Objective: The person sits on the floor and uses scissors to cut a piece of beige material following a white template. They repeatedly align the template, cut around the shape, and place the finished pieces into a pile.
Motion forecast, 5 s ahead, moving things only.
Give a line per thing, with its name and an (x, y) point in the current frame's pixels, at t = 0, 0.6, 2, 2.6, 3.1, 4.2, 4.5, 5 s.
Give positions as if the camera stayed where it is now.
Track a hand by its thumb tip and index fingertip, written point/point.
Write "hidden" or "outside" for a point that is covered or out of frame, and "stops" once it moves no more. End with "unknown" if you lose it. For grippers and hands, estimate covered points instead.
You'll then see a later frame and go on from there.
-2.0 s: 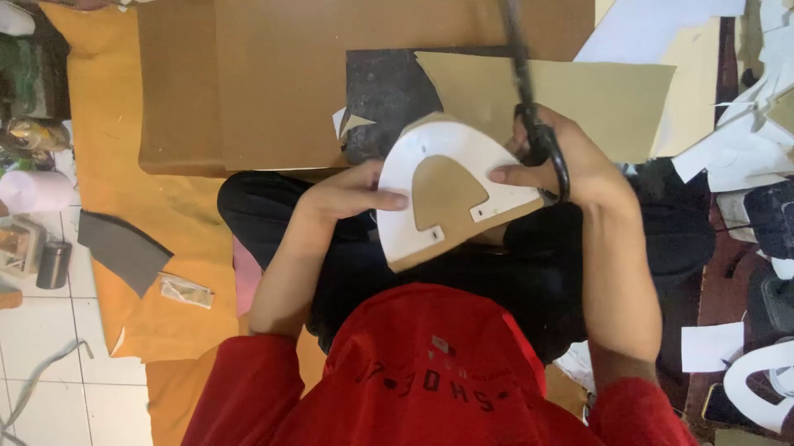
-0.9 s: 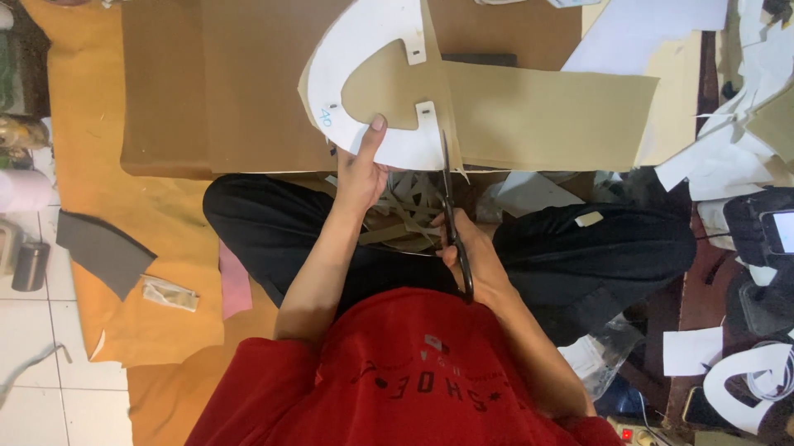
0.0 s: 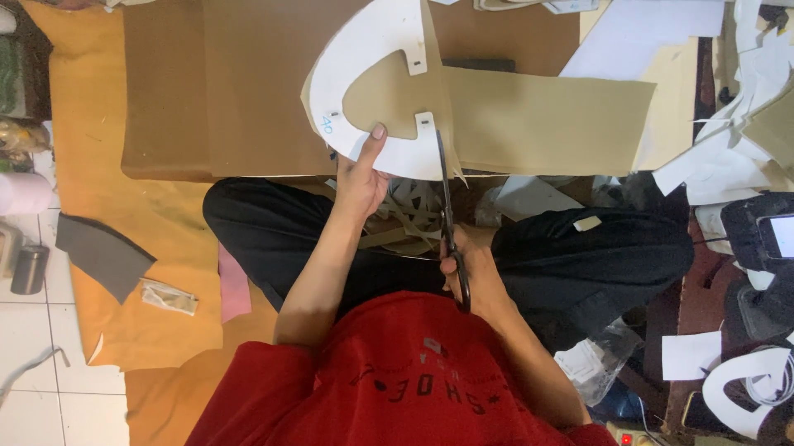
black scissors: (449, 225) (455, 221) (451, 228) (553, 121) (517, 135) (458, 253) (463, 251) (458, 242)
white U-shaped template: (372, 94) (395, 114) (383, 117) (415, 174) (413, 205) (401, 211) (406, 220) (405, 218)
beige cut piece: (386, 97) (405, 119) (394, 121) (426, 180) (422, 219) (412, 220) (418, 227) (417, 224)
left hand: (375, 125)/(374, 103) (396, 147)/(400, 126) (381, 153)/(383, 134) (410, 205)/(412, 170) (419, 193)/(408, 186) (412, 182)/(412, 156) (426, 192)/(429, 169) (425, 190)/(430, 164)
right hand: (425, 253)/(444, 265) (445, 258)/(442, 258) (448, 240)/(452, 228) (463, 159)/(510, 158) (443, 185)/(483, 177) (450, 267)/(440, 262) (454, 276)/(441, 229) (445, 274)/(459, 272)

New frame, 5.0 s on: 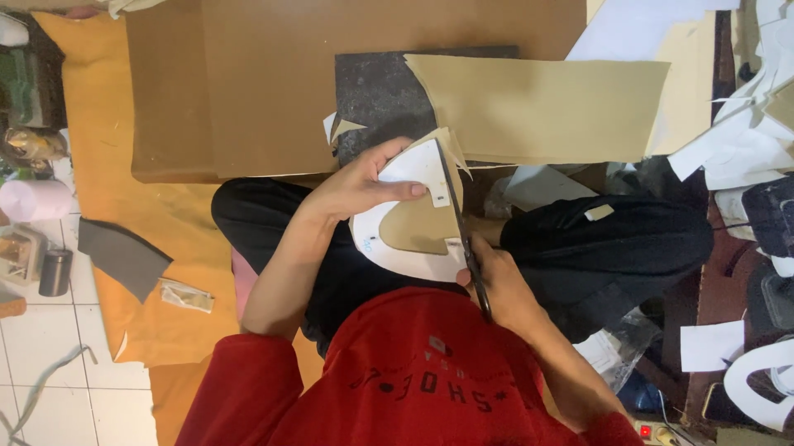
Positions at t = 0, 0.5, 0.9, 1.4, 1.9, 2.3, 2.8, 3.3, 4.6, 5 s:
black scissors: (464, 238) (483, 155) (498, 80) (511, 88) (511, 88) (511, 88) (511, 88) (503, 81) (499, 11) (499, 11)
white U-shaped template: (407, 217) (400, 161) (392, 118) (404, 94) (378, 105) (367, 101) (373, 43) (369, 63) stops
beige cut piece: (417, 224) (404, 161) (387, 110) (380, 97) outside outside outside hidden hidden hidden
left hand: (426, 188)/(431, 161) (394, 135)/(390, 120) (354, 91)/(363, 84) (329, 97)/(351, 85) outside outside (347, 70)/(302, 80) (371, 88)/(303, 75) (446, 155)/(440, 135) (428, 173)/(407, 128)
right hand: (448, 272)/(465, 269) (467, 181)/(483, 181) (498, 113)/(525, 95) (444, 74)/(452, 76) (404, 90)/(422, 98) (396, 84)/(412, 90) (418, 37)/(423, 46) (508, 108)/(532, 78) (458, 88)/(460, 59) (456, 94)/(466, 68)

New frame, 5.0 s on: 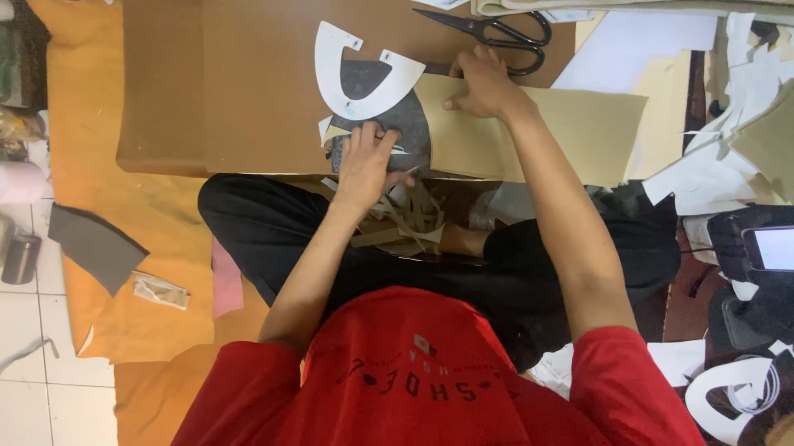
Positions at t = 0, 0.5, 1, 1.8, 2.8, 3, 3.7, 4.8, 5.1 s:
white U-shaped template: (362, 74) (362, 74) (336, 60) (334, 59) (334, 59) (334, 59) (339, 58) (422, 131) (425, 132)
long beige material strip: (531, 130) (537, 129) (521, 130) (464, 130) (478, 124) (475, 127) (469, 131) (477, 131) (477, 131)
left hand: (414, 181)/(396, 136) (411, 205)/(397, 209) (388, 85)/(384, 93) (375, 114)/(366, 106) (371, 118)/(359, 110) (376, 113)/(360, 101) (327, 71)/(295, 72) (394, 149)/(377, 151) (390, 147)/(370, 137)
right hand: (446, 107)/(456, 83) (450, 78)/(450, 80) (435, 85)/(423, 75) (540, 129)/(586, 113) (570, 116)/(594, 112) (554, 118)/(624, 90) (539, 117)/(561, 100) (449, 138)/(476, 122) (452, 139)/(480, 119)

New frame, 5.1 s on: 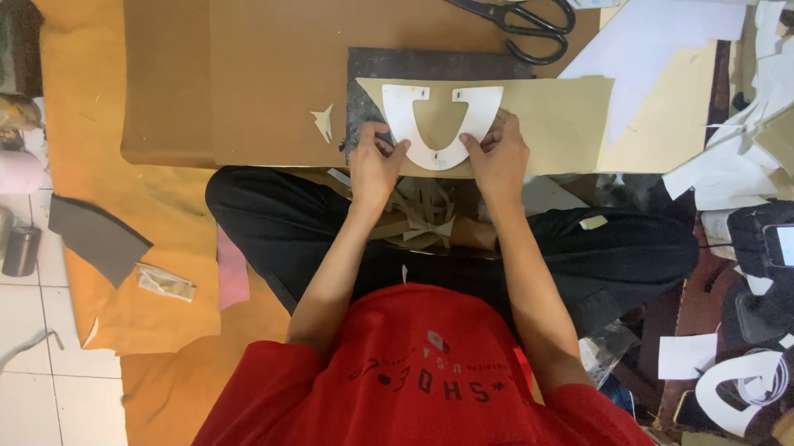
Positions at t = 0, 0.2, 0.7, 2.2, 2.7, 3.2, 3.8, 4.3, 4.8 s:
black scissors: (511, 19) (511, 19) (511, 19) (508, 18) (524, 34) (492, 217) (455, 237) (451, 203) (453, 207)
white U-shaped template: (440, 125) (438, 124) (437, 124) (440, 121) (436, 125) (409, 117) stops
long beige material strip: (494, 125) (494, 125) (494, 125) (494, 125) (488, 128) (476, 112) stops
left hand: (405, 141)/(384, 131) (404, 142)/(382, 123) (404, 142)/(384, 127) (419, 132)/(377, 110) (417, 131)/(414, 120) (390, 129)/(381, 115) (407, 140)/(402, 127) stops
right hand: (469, 133)/(498, 112) (465, 136)/(504, 108) (467, 131)/(495, 105) (553, 52)/(543, 11) (533, 58)/(560, 42) (478, 237)/(477, 239) (460, 239)/(438, 256) (447, 205)/(423, 227) (449, 204)/(423, 245)

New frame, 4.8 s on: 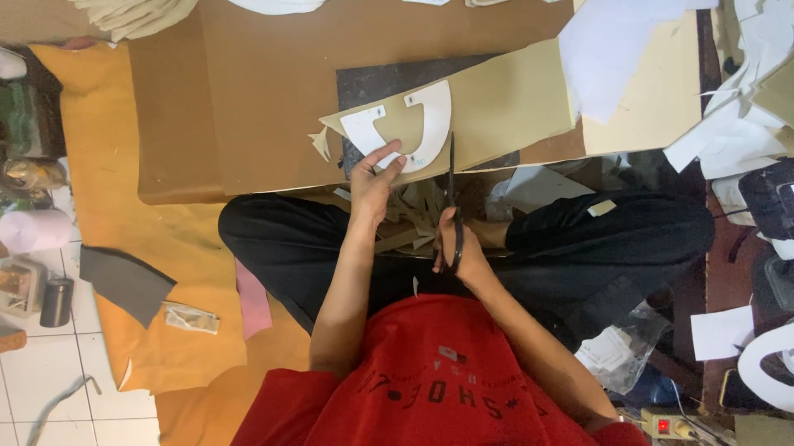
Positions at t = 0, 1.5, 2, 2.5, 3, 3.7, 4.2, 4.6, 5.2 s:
black scissors: (452, 208) (459, 134) (473, 143) (493, 106) (471, 68) (450, 216) (447, 203) (449, 207) (446, 184)
white U-shaped template: (401, 128) (399, 129) (393, 127) (406, 128) (434, 183) (319, 88) (345, 104) (343, 106) (372, 134)
long beige material strip: (462, 111) (493, 100) stops
beige cut piece: hidden (400, 133) (392, 132) (405, 133) (435, 189) (322, 91) (345, 104) (343, 106) (372, 132)
left hand: (401, 155)/(395, 141) (400, 158)/(395, 146) (396, 157)/(389, 143) (310, 183)/(335, 160) (421, 231)/(440, 190) (363, 106)/(343, 93) (387, 129)/(367, 110) (384, 128)/(369, 113) (405, 166)/(384, 137)
right hand: (448, 206)/(429, 249) (444, 113)/(438, 167) (448, 140)/(448, 171) (447, 134)/(481, 128) (458, 152)/(494, 114) (437, 235)/(434, 219) (456, 223)/(430, 222) (434, 222)/(448, 241) (446, 195)/(424, 207)

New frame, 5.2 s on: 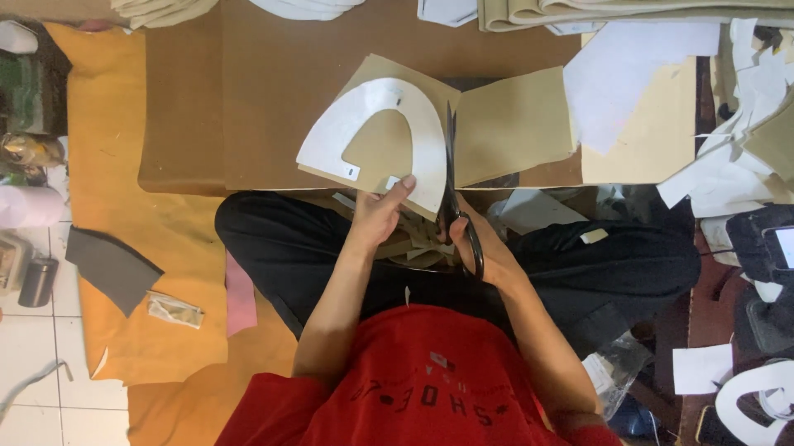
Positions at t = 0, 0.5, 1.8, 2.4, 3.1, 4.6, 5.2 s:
black scissors: (452, 198) (453, 205) (468, 231) (479, 249) (497, 247) (549, 209) (546, 207)
white U-shaped template: (382, 142) (384, 148) (398, 178) (401, 195) (404, 210) (406, 182) (386, 149)
beige cut piece: (382, 141) (385, 145) (396, 180) (396, 198) (401, 213) (410, 182) (396, 151)
left hand: (411, 177)/(394, 147) (413, 185)/(397, 149) (385, 219)/(398, 201) (378, 231)/(392, 226) (381, 241)/(384, 242) (350, 161)/(372, 143) (387, 182)/(362, 144)
right hand: (452, 208)/(428, 219) (449, 223)/(443, 241) (474, 253)/(454, 264) (470, 275)/(479, 286) (478, 273)/(498, 281) (467, 220)/(503, 218) (455, 216)/(492, 216)

